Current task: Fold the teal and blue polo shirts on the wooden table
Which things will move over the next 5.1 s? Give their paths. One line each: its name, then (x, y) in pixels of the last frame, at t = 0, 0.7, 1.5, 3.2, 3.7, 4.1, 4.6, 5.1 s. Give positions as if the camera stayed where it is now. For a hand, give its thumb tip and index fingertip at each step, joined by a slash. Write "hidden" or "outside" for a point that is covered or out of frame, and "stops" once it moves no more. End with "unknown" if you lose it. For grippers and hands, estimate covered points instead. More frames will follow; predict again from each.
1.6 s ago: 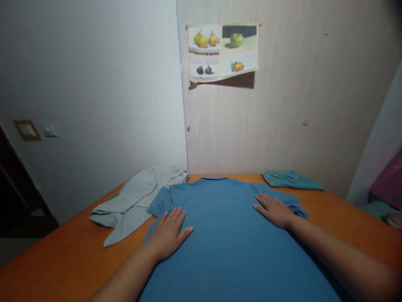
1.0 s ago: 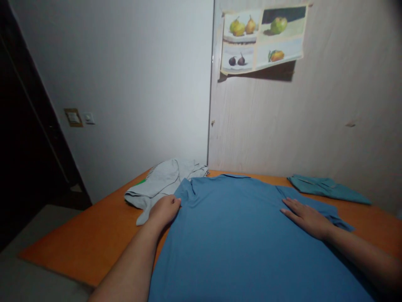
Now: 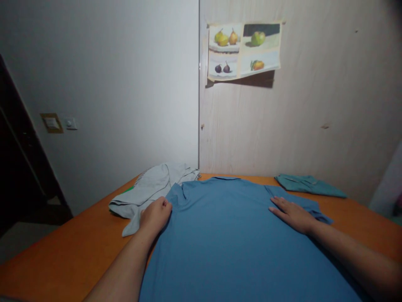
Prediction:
blue polo shirt: (230, 242) (230, 240) (230, 240) hidden hidden (236, 232) (241, 231) (250, 236)
left hand: (170, 204)/(168, 210) (182, 212)/(183, 208) (181, 213)/(182, 209) unknown
right hand: (271, 210)/(270, 200) (269, 208)/(270, 199) (234, 205)/(239, 196) unknown

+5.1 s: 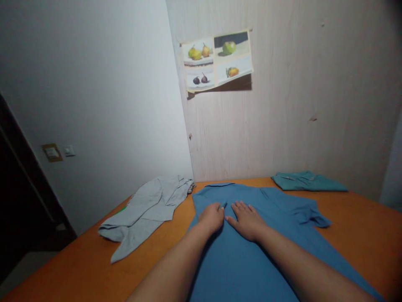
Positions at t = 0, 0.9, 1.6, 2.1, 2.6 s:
left hand: (224, 208)/(224, 210) (189, 200)/(193, 194) (200, 183)/(201, 186) (202, 189)/(201, 192) (200, 194)/(202, 192)
right hand: (226, 218)/(232, 205) (230, 216)/(221, 211) (229, 205)/(229, 210) (227, 212)/(228, 211) (233, 216)/(229, 216)

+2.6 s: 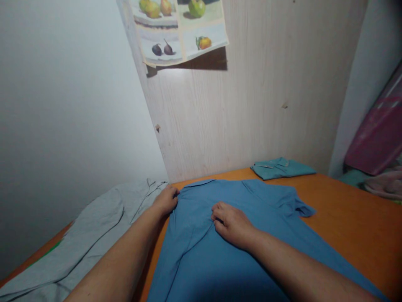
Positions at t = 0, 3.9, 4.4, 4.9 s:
blue polo shirt: (232, 256) (248, 255) (245, 261) (239, 255)
left hand: (177, 200)/(179, 197) outside unknown
right hand: (219, 223)/(214, 225) (221, 200)/(222, 197) (236, 223)/(236, 223) (234, 227)/(234, 225)

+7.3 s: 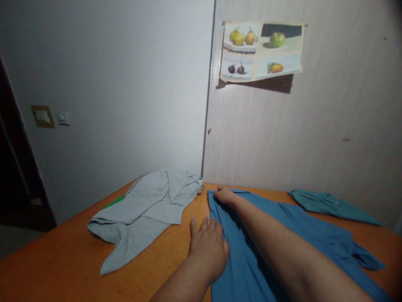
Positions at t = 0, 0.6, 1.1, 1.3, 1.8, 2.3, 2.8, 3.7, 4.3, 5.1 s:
blue polo shirt: (251, 260) (252, 263) (254, 265) (254, 265) (256, 266) (264, 272) (262, 269) (266, 274) stops
left hand: (227, 238)/(223, 226) (227, 238)/(222, 228) (226, 237)/(219, 230) (226, 237)/(219, 230) (226, 237)/(220, 230) (231, 241)/(231, 232) (233, 244)/(231, 231) stops
right hand: (215, 197)/(215, 197) (207, 192)/(209, 195) (211, 190)/(214, 191) (218, 196)/(221, 199) (221, 198)/(225, 198) (251, 201)/(258, 212) (256, 223)/(262, 227) (266, 233)/(273, 237) (266, 228)/(275, 240) (264, 216)/(268, 219)

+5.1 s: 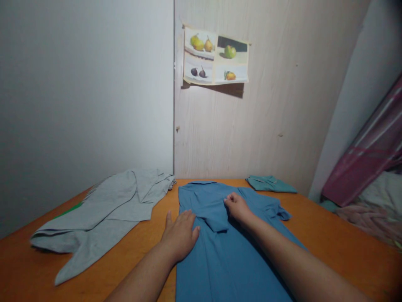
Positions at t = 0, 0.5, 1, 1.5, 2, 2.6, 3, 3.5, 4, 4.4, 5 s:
left hand: (199, 227)/(197, 217) (199, 227)/(197, 217) (198, 227)/(197, 218) (198, 227)/(197, 217) (199, 228)/(194, 215) (202, 231)/(202, 217) (210, 237)/(211, 232) (212, 239)/(211, 225) (211, 237)/(208, 226) (211, 237)/(212, 227) (210, 238)/(211, 229)
right hand: (224, 200)/(227, 203) (222, 205)/(224, 196) (227, 209)/(223, 200) (219, 224)/(216, 215) (216, 224)/(215, 208) (232, 198)/(230, 203) (224, 213)/(226, 213) (226, 213)/(222, 209) (225, 222)/(223, 226) (221, 221)/(218, 226) (221, 217)/(220, 208)

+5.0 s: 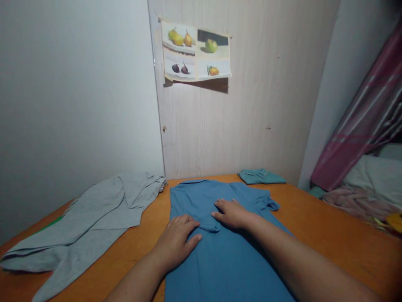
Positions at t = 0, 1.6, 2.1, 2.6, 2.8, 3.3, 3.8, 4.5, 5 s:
blue polo shirt: (220, 248) (234, 236) (232, 232) (218, 235) (221, 246) (229, 270) (244, 286) outside outside
left hand: (201, 237)/(203, 227) (217, 218)/(217, 215) (208, 199)/(209, 200) unknown
right hand: (212, 215)/(213, 205) (254, 197)/(261, 198) (241, 178)/(242, 175) (196, 209)/(198, 207) (218, 201)/(221, 203) (290, 251)/(297, 257) (309, 278)/(309, 270) outside outside

